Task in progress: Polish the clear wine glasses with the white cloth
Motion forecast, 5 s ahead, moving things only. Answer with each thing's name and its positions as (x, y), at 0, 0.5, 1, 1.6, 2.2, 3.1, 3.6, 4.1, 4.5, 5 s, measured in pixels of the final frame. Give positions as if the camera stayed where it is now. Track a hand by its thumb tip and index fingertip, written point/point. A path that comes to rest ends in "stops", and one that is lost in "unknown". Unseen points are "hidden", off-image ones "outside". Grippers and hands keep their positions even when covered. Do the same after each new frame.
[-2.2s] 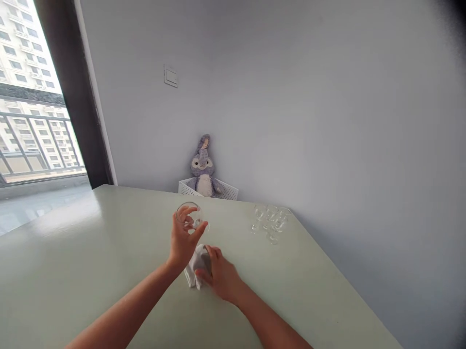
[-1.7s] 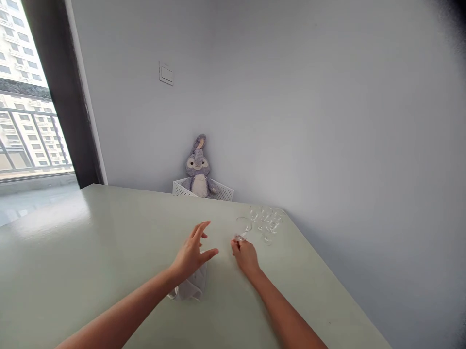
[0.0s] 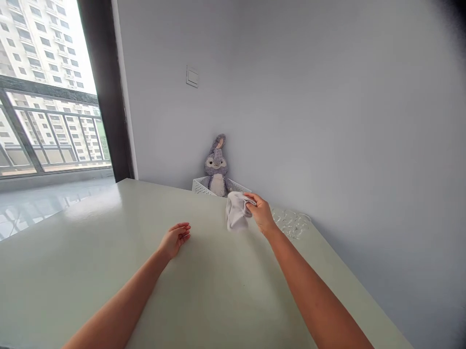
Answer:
white cloth: (237, 209) (231, 231) (242, 221) (143, 202) (162, 227) (204, 268) (239, 303) (235, 242) (255, 217) (241, 237)
left hand: (187, 230)/(188, 225) (208, 224)/(217, 219) (251, 234)/(250, 223) (160, 207)/(156, 202) (182, 240)/(176, 226) unknown
right hand: (247, 206)/(242, 197) (238, 281)/(229, 283) (237, 282)/(226, 282) (235, 282)/(228, 285) (240, 262)/(235, 263) (295, 272)/(286, 268) (233, 302)/(224, 286) (229, 233)/(230, 235) (250, 210)/(258, 209) (233, 239)/(236, 228)

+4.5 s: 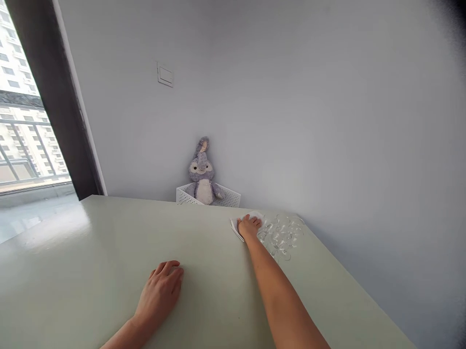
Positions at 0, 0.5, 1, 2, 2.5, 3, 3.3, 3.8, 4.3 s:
white cloth: (246, 226) (232, 254) (286, 347) (348, 324) outside outside outside stops
clear wine glass: (273, 244) (273, 244) (273, 244) (273, 244) (273, 244) (273, 244) (273, 242) (220, 250) (174, 232)
clear wine glass: (266, 231) (266, 231) (266, 231) (266, 231) (266, 231) (266, 231) (266, 231) (266, 231) (255, 237)
left hand: (179, 275)/(184, 274) (181, 277)/(184, 274) (181, 279)/(185, 275) (181, 279)/(186, 276) (182, 281)/(188, 276) outside (221, 308)/(219, 318) (224, 264)/(215, 249) (184, 237)/(182, 238)
right hand: (240, 219)/(249, 217) (222, 259)/(226, 244) outside/(268, 323) (324, 302)/(337, 305) outside/(254, 323) (269, 293)/(265, 281) (266, 251)/(267, 247) (255, 253)/(261, 241) (247, 241)/(247, 243)

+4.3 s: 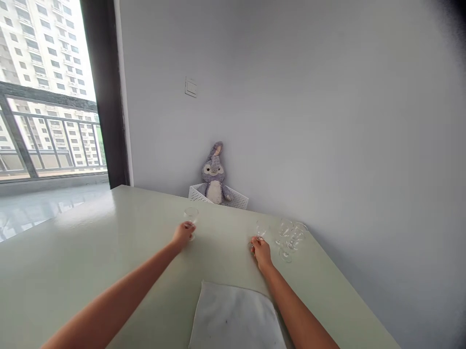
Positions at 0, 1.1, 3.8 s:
clear wine glass: (190, 221) (147, 215) (147, 215)
clear wine glass: (259, 236) (192, 238) (161, 209)
clear wine glass: (288, 246) (292, 245) (168, 209)
clear wine glass: (285, 231) (285, 231) (160, 221)
clear wine glass: (293, 237) hidden (260, 235)
left hand: (197, 227)/(195, 228) (200, 245)/(195, 237) (164, 232)/(161, 226)
right hand: (252, 238)/(252, 241) (284, 255)/(289, 251) (252, 245)/(254, 238)

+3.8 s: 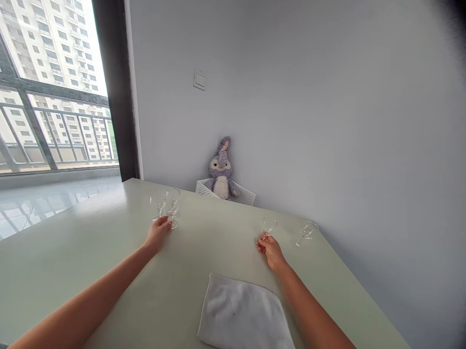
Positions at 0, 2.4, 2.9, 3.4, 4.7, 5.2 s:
white cloth: (243, 314) (243, 314) (243, 314) (243, 314) (244, 306) (238, 289)
clear wine glass: (267, 231) hidden (184, 204) stops
clear wine glass: (306, 234) (275, 237) (274, 239) (274, 239) (173, 236) (158, 225)
right hand: (259, 241)/(261, 233) (264, 244)/(266, 240) (264, 244)/(265, 241) (265, 244)/(265, 241) (249, 312)/(237, 299) (235, 303)/(223, 283)

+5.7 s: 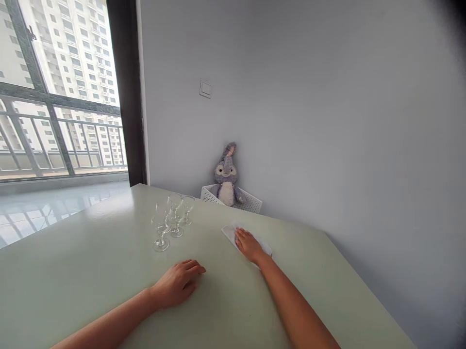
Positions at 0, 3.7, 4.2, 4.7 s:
white cloth: (246, 242) (232, 276) (332, 291) (315, 322)
right hand: (236, 241)/(235, 233) (225, 268)/(222, 256) (328, 286)/(321, 278) (296, 343)/(293, 322)

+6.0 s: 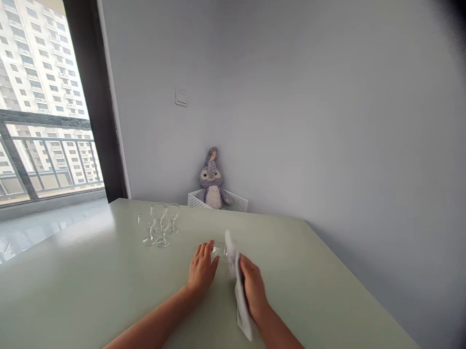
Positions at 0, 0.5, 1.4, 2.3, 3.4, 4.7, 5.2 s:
white cloth: (237, 283) (221, 292) (229, 288) (234, 271) (215, 296) (203, 305) (206, 308)
clear wine glass: (221, 252) (227, 265) (231, 265) (224, 275) (226, 257) (194, 245) (216, 264)
left hand: (214, 255)/(214, 243) (215, 263)/(225, 252) (224, 271)/(226, 256) (224, 276)/(223, 282) (225, 268)/(226, 254) (200, 243)/(188, 233) (224, 274)/(210, 246)
right hand: (242, 257)/(232, 255) (224, 277)/(219, 277) (231, 276)/(230, 280) (241, 271)/(230, 268) (234, 264)/(220, 272) (209, 295)/(213, 287) (220, 258)/(217, 259)

